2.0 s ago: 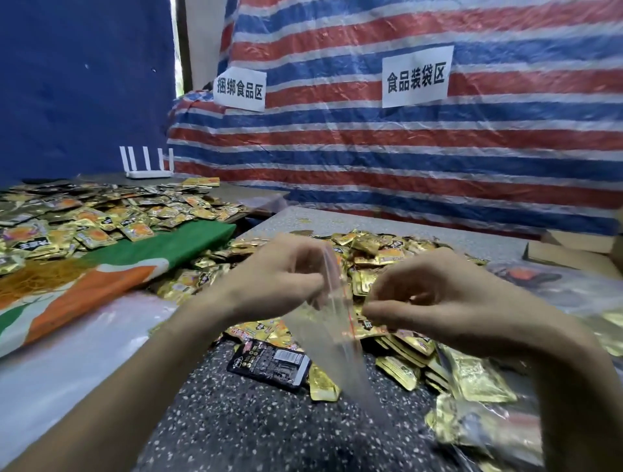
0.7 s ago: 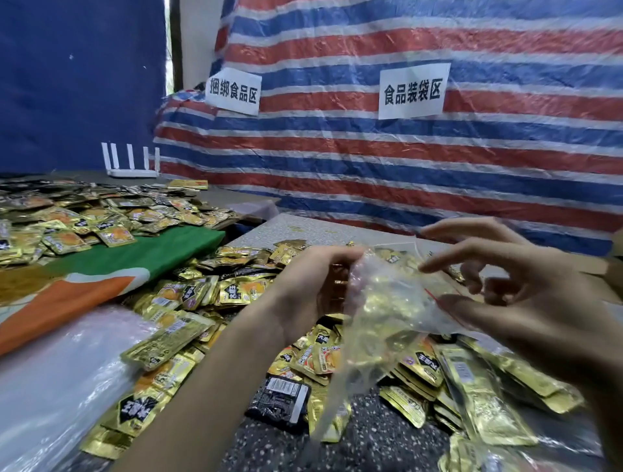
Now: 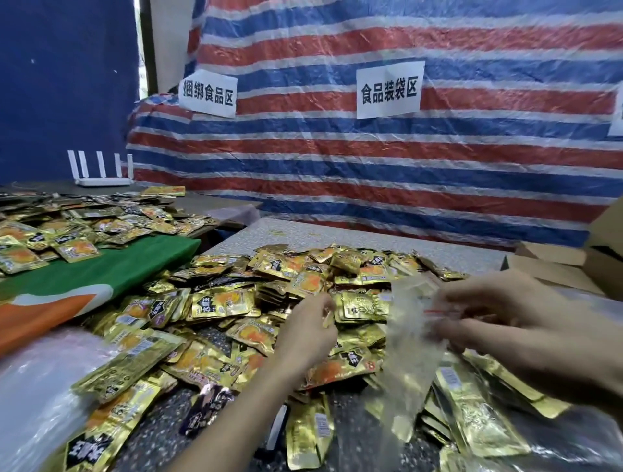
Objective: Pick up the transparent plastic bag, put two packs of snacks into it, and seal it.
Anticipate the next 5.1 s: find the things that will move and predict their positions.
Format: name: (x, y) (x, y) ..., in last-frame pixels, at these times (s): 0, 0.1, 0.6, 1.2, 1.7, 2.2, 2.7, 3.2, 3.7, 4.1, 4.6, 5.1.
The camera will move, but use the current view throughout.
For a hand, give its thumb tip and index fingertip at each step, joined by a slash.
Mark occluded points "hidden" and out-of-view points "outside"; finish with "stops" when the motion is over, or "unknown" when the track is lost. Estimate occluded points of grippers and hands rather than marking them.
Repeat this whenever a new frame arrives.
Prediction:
clear zip bag with red strip: (409, 355) (411, 353) (408, 366) (380, 383) (371, 382) (411, 386) (386, 398) (371, 378) (375, 382) (376, 395) (397, 403) (381, 397)
gold snack packet bundle: (362, 306) (362, 306) (359, 303) (321, 238) (351, 297) (406, 403) (377, 449) (359, 404) (367, 418) (372, 439) (397, 441) (380, 433)
gold and orange snack bundle: (308, 282) (308, 282) (308, 282) (308, 282) (308, 282) (308, 282) (308, 282) (308, 282) (293, 291) (342, 262) (412, 431) (403, 442)
left hand: (330, 322)/(335, 305) (347, 330)/(350, 296) (345, 298)/(343, 292) (270, 168)/(262, 177) (361, 234)/(334, 245) (383, 304)/(369, 314) (322, 278)/(314, 280) (305, 300)/(302, 305) (284, 268)/(269, 273) (325, 199)/(297, 199) (436, 234)/(399, 329) (384, 348)/(380, 341)
right hand: (427, 324)/(421, 345) (429, 314)/(423, 346) (424, 324)/(424, 337) (393, 346)/(395, 350) (367, 324)/(359, 325) (421, 291)/(415, 289) (420, 346)/(417, 347) (409, 348)/(403, 352) (404, 345)/(404, 348) (401, 347)/(398, 353) (414, 315)/(410, 323) (405, 384)/(424, 372)

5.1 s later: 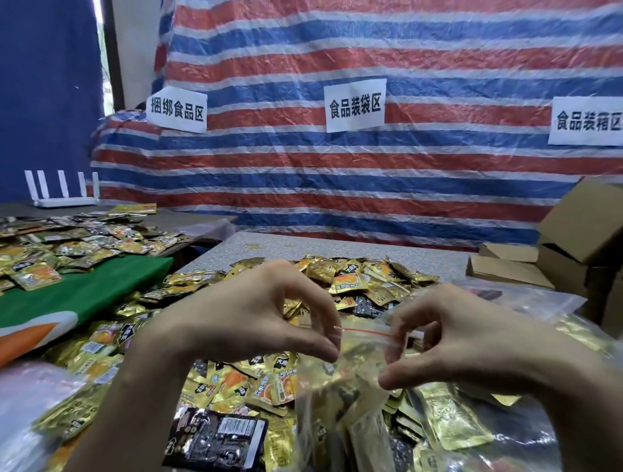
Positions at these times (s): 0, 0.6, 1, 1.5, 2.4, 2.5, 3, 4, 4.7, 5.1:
clear zip bag with red strip: (346, 399) (341, 386) (344, 393) (345, 388) (341, 391) (343, 391) (352, 396) (336, 394) (363, 395) (387, 415)
gold snack packet bundle: (329, 428) (333, 418) (331, 418) (333, 418) (337, 410) (340, 411) (341, 413) (325, 419) (351, 414) (375, 433)
gold and orange snack bundle: (362, 438) (365, 439) (366, 450) (370, 445) (375, 439) (379, 441) (383, 448) (365, 455) (375, 443) (421, 459)
left hand: (347, 353)/(344, 346) (295, 326)/(305, 325) (279, 329)/(275, 319) (281, 313)/(265, 311) (316, 323)/(312, 326) (318, 326)/(311, 328) (324, 325)/(301, 350) (282, 301)/(268, 328) (308, 398)/(322, 377) (354, 405)/(333, 405)
right hand: (367, 385)/(386, 372) (411, 376)/(414, 364) (424, 359)/(412, 347) (430, 338)/(435, 318) (305, 323)/(305, 315) (308, 323)/(306, 313) (317, 326)/(319, 328) (426, 335)/(423, 338) (411, 338)/(420, 338) (390, 333)/(385, 329)

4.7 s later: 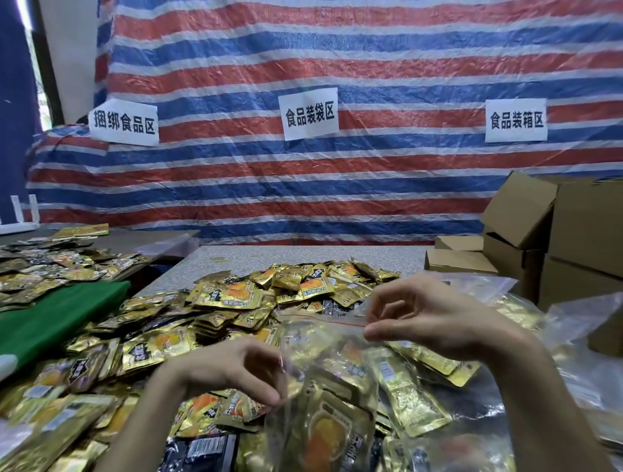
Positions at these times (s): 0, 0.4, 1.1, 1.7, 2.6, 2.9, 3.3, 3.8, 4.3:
clear zip bag with red strip: (326, 394) (350, 409) (479, 238) hidden hidden hidden hidden hidden hidden
gold snack packet bundle: (316, 414) (341, 427) hidden hidden hidden hidden hidden hidden hidden
gold and orange snack bundle: (333, 436) (364, 444) hidden hidden hidden hidden hidden hidden hidden
clear zip bag with white strip: hidden hidden hidden hidden outside outside (184, 398) (293, 382) (322, 378)
left hand: (276, 405)/(290, 383) (322, 405)/(303, 408) (413, 313)/(416, 305) (381, 376)/(383, 353) outside outside (121, 377)/(153, 381) (270, 299)/(261, 303) (310, 322)/(306, 342)
right hand: (363, 335)/(371, 334) (346, 332)/(342, 330) (456, 302)/(415, 299) (364, 313)/(353, 316) (309, 361)/(301, 368) (309, 361)/(300, 368) (282, 408)/(257, 312) (340, 337)/(336, 353) (315, 357)/(324, 310)

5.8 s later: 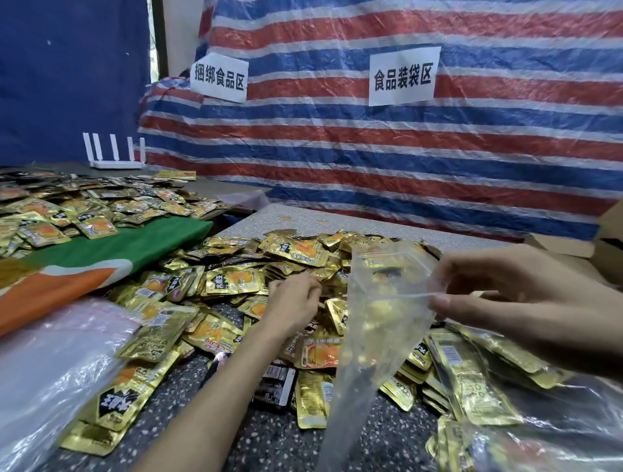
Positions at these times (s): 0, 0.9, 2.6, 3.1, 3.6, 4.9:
clear zip bag with white strip: (380, 326) (381, 317) (389, 353) (399, 356) (410, 361) (400, 379)
gold snack packet bundle: hidden hidden (389, 407) (394, 415) (400, 423) (373, 412)
left hand: (320, 292)/(325, 293) (311, 312)/(286, 311) (316, 246)/(316, 255) unknown
right hand: (432, 304)/(417, 308) (465, 289)/(428, 300) (454, 287)/(428, 286) unknown

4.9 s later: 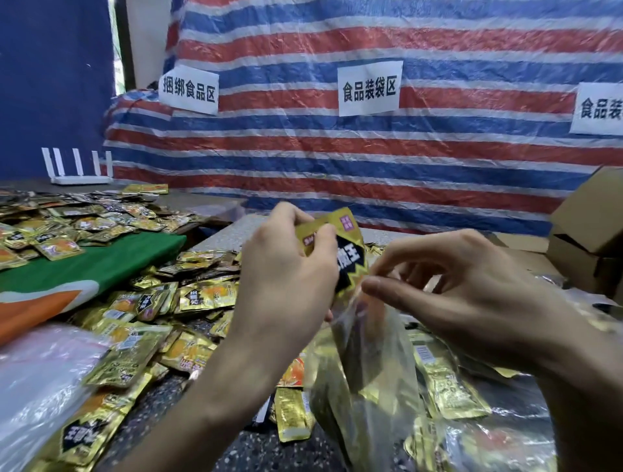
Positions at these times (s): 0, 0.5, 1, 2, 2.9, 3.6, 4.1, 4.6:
clear zip bag with white strip: (365, 380) (367, 364) (355, 365) (342, 375) (339, 385) (351, 378) (355, 372) (358, 372)
gold snack packet bundle: (341, 414) (340, 398) (325, 395) (309, 390) (318, 391) (321, 398) (317, 390) (317, 390)
gold snack bundle with black logo: (343, 272) (369, 384) (348, 399) (328, 417) (335, 425) (341, 426) (337, 416) (336, 417)
left hand: (327, 217)/(319, 235) (350, 307)/(338, 313) (329, 297)/(324, 301) (289, 296)/(275, 293) (309, 305)/(310, 321) (318, 299)/(310, 322) (304, 294)/(296, 314) (298, 292)/(294, 314)
right hand: (363, 285)/(362, 294) (378, 279)/(388, 295) (414, 361)/(398, 316) (428, 308)/(435, 292) (307, 301)/(315, 296) (366, 318)/(366, 322) (418, 321)/(414, 323) (438, 317)/(442, 324)

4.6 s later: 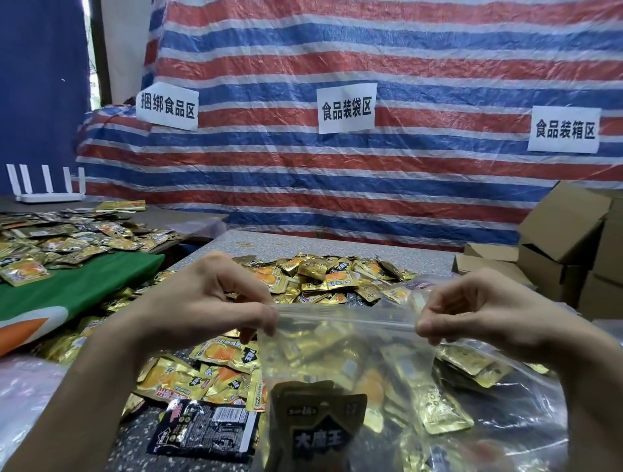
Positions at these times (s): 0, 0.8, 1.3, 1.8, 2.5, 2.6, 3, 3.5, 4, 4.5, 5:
clear zip bag with white strip: (341, 389) (341, 410) (355, 401) (355, 389) (496, 227) (489, 258) (456, 289) hidden hidden hidden hidden
gold snack packet bundle: (302, 409) (317, 409) (318, 406) (321, 398) hidden hidden hidden hidden hidden hidden hidden
gold snack bundle with black logo: (321, 434) (327, 449) (330, 442) (334, 432) (484, 229) hidden hidden hidden hidden hidden hidden
clear zip bag with red strip: hidden hidden hidden hidden hidden hidden hidden hidden outside (249, 338) (316, 351)
left hand: (282, 314)/(278, 335) (319, 326)/(318, 345) (300, 323)/(303, 341) (327, 317)/(319, 333) (416, 377)/(416, 327) (417, 380)/(418, 325) (390, 339)/(389, 315) (141, 402)/(142, 378) outside (241, 308)/(254, 325) (303, 305)/(320, 310)
right hand: (413, 332)/(418, 337) (306, 322)/(311, 322) (361, 333)/(366, 337) (372, 376)/(362, 343) (507, 237)/(497, 210) (493, 277)/(474, 247) (420, 282)/(436, 257) (296, 369)/(292, 366) (309, 360)/(303, 361) (326, 328)/(311, 245) (333, 324)/(340, 328)

